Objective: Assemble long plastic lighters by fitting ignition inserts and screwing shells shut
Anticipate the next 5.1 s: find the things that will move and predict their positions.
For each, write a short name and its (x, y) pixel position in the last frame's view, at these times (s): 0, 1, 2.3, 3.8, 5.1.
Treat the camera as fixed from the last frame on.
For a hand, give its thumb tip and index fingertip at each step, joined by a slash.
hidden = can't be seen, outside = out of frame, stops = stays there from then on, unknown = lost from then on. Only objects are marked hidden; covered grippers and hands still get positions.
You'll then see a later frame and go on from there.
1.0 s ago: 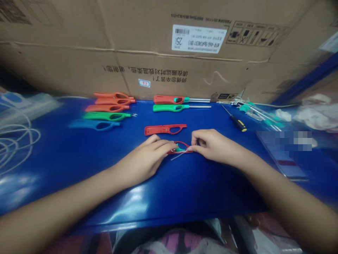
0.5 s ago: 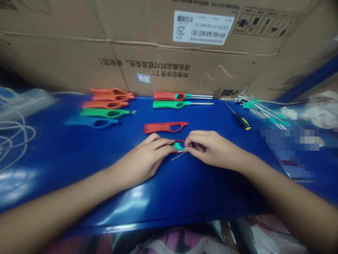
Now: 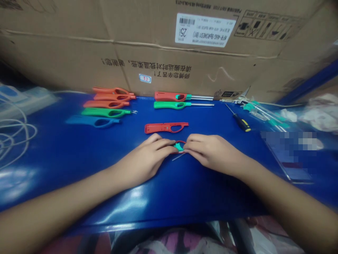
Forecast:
left hand: (168, 155)/(181, 152) (167, 155)/(185, 153) (170, 155)/(182, 144) (168, 155)/(178, 146) (174, 152)/(180, 149)
right hand: (188, 150)/(185, 151) (191, 156)/(189, 153) (190, 160)/(178, 149) (208, 119)/(209, 99) (170, 153)/(176, 151)

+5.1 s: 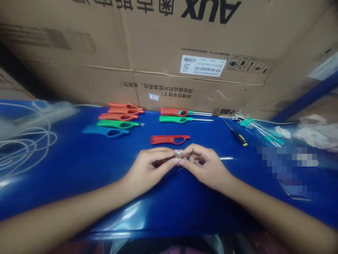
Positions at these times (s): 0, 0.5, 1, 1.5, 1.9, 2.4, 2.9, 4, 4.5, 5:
left hand: (178, 161)/(184, 159) (173, 152)/(176, 152) (176, 158)/(178, 156) (175, 158)/(178, 156) (176, 158)/(180, 157) stops
right hand: (175, 162)/(180, 160) (184, 169)/(183, 170) (185, 157)/(183, 158) (185, 156)/(185, 161) (186, 157)/(185, 163) (185, 157)/(186, 163) (185, 157)/(185, 163) (184, 159)/(184, 164) (184, 159)/(183, 165) (184, 156)/(185, 160)

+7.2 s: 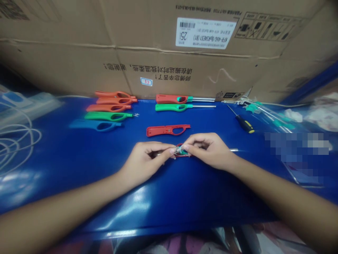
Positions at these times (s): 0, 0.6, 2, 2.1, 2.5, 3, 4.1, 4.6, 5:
small clear lighter insert: (176, 150) (169, 153) (169, 152) (169, 152) (169, 151) (168, 152) (170, 153) stops
left hand: (176, 152)/(179, 153) (167, 153)/(171, 156) (165, 154)/(168, 154) (165, 153)/(168, 153) (165, 154)/(170, 151) (160, 153)/(164, 152) (167, 156)/(172, 152) (165, 159)/(181, 156) (164, 158)/(180, 155)
right hand: (182, 147)/(182, 151) (183, 145)/(181, 149) (191, 153)/(190, 156) (191, 152)/(190, 156) (191, 153)/(190, 156) (189, 157)/(182, 150) (195, 153)/(187, 150) (196, 154)/(195, 155) (201, 153)/(202, 154)

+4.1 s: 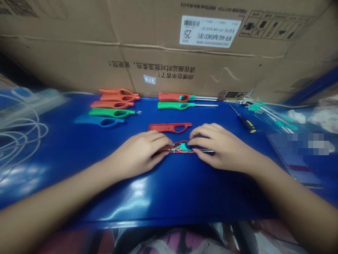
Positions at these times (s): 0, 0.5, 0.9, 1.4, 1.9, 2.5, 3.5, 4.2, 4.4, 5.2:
red lighter shell cover: (170, 128) (170, 128) (170, 128) (170, 128) (170, 128) (174, 135) (180, 146) (179, 149) stops
left hand: (169, 152)/(173, 149) (167, 155)/(182, 153) (165, 154)/(181, 152) (169, 152)/(178, 148) (164, 149)/(168, 149) (168, 153)/(172, 153) (172, 155)/(178, 141) (170, 156)/(177, 147) stops
right hand: (196, 150)/(189, 147) (197, 151)/(196, 153) (201, 150)/(203, 151) (199, 151)/(197, 146) (195, 168)/(177, 146) (200, 135)/(191, 136) (192, 152)/(187, 141) (192, 155)/(188, 146) stops

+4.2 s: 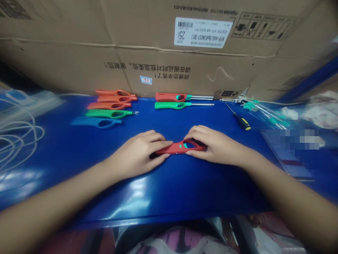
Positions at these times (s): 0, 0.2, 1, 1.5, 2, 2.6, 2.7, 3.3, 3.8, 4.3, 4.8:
red lighter body with green trigger and metal tube: (181, 150) (181, 150) (181, 150) (180, 149) (179, 147) (179, 141) (181, 141) (178, 155) (182, 146) (179, 146) (179, 147)
red lighter shell cover: (176, 147) (177, 148) (177, 148) (176, 147) (174, 145) (174, 140) (175, 142) (172, 156) (176, 147) stops
left hand: (167, 154)/(174, 146) (167, 154)/(174, 147) (166, 155)/(172, 148) (165, 154)/(170, 145) (167, 151)/(168, 145) (167, 147)/(163, 148) (170, 143)/(163, 153) (175, 164)/(179, 156) (169, 156)/(172, 147) (167, 152)/(171, 144) (167, 155)/(170, 147)
right hand: (189, 153)/(185, 145) (189, 153)/(185, 145) (189, 154)/(185, 146) (190, 152)/(183, 144) (189, 148)/(189, 145) (192, 142)/(194, 139) (188, 148)/(185, 133) (186, 158)/(178, 151) (194, 148)/(186, 136) (188, 150)/(186, 144) (190, 147)/(189, 146)

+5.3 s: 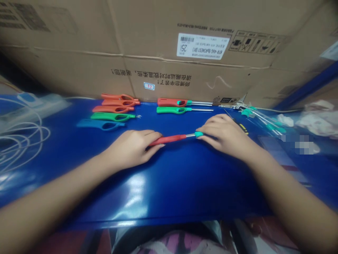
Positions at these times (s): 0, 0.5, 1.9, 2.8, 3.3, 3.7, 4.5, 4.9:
red lighter body with green trigger and metal tube: (169, 140) (171, 150) (180, 145) (183, 144) stops
red lighter shell cover: (165, 140) (166, 150) (175, 144) stops
black and yellow screwdriver: (241, 127) (241, 127) (241, 127) (236, 122) (232, 108) (208, 122) (189, 136) (198, 133)
left hand: (162, 147)/(162, 141) (173, 158)/(162, 163) (170, 151)/(171, 139) (166, 150)/(169, 141) (139, 117)/(139, 116) (138, 117)/(139, 117) (157, 124)/(162, 128) (160, 130)/(158, 125)
right hand: (199, 137)/(197, 135) (191, 151)/(189, 148) (198, 141)/(198, 141) (235, 126)/(239, 121) (232, 112)/(231, 106) (211, 126)/(208, 114) (197, 134)/(190, 133) (201, 131)/(200, 134)

